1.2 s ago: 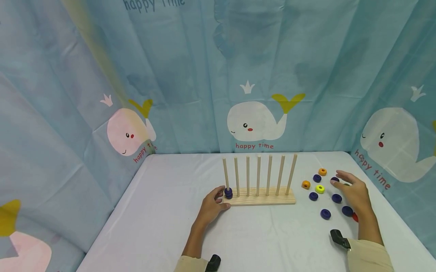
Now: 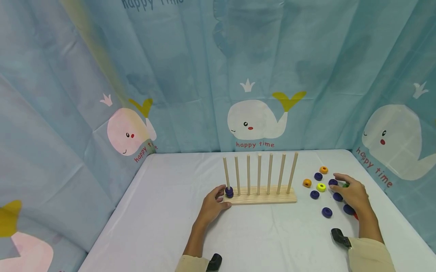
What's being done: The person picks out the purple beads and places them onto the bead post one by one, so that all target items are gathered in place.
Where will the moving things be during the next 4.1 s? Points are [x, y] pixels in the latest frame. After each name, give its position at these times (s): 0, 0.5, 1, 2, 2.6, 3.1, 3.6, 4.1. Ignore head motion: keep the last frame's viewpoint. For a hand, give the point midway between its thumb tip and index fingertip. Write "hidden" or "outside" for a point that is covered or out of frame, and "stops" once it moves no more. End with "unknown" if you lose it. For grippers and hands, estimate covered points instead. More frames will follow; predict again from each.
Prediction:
purple bead: [333, 183] [331, 184] [329, 177] [320, 163] [317, 159] [309, 157] [306, 152] [292, 150]
right hand: [333, 181] [332, 182] [330, 176] [319, 163] [316, 157] [307, 157] [304, 153] [290, 152]

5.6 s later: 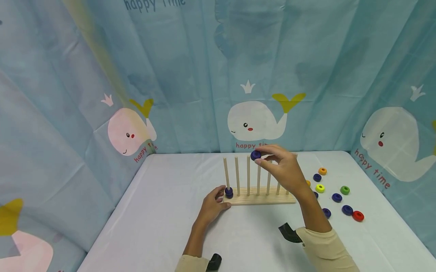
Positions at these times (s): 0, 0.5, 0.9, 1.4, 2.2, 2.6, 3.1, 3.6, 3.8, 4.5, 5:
purple bead: [255, 155] [248, 158] [240, 157] [233, 156] [228, 157] [226, 156] [226, 156] [228, 187] stops
right hand: [253, 157] [244, 158] [236, 158] [229, 157] [223, 158] [222, 157] [221, 158] [223, 156] [227, 155] [251, 157] [267, 159]

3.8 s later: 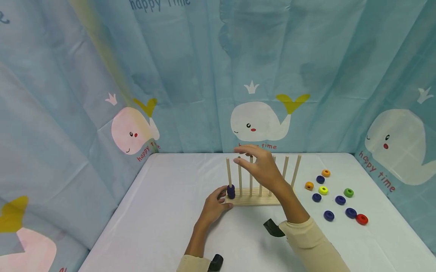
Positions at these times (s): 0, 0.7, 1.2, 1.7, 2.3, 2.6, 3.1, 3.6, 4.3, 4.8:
right hand: [230, 156] [254, 158] [271, 160] [285, 160] [301, 158] [306, 157] [315, 159] [319, 165] [319, 172] [318, 175]

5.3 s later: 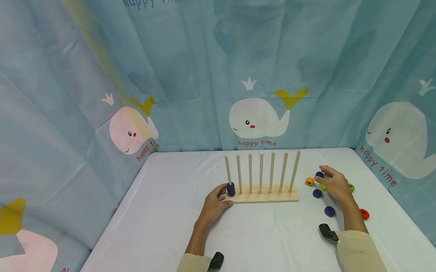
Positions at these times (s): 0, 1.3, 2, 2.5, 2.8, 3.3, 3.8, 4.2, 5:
purple bead: [320, 175] [320, 174] [318, 163] [316, 158] [316, 154] [312, 150] [306, 150] [302, 149] [279, 149]
right hand: [317, 173] [318, 174] [316, 162] [313, 157] [315, 153] [310, 150] [304, 151] [300, 150] [277, 152]

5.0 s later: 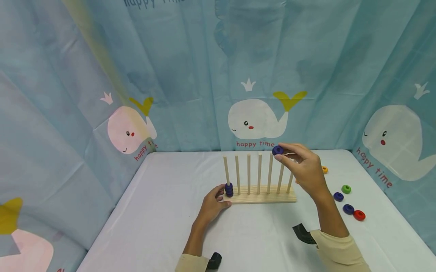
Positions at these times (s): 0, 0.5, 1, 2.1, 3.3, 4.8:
purple bead: [277, 150] [262, 154] [248, 157] [233, 155] [226, 155] [228, 182]
right hand: [275, 153] [259, 157] [245, 159] [228, 156] [221, 156] [249, 157]

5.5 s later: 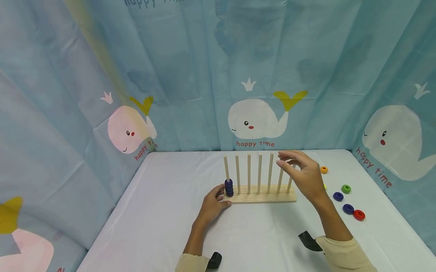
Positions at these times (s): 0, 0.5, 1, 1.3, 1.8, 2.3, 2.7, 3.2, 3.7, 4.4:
right hand: [276, 159] [298, 163] [316, 168] [325, 173] [332, 182] [336, 189] [337, 194] [337, 197] [337, 198] [338, 191]

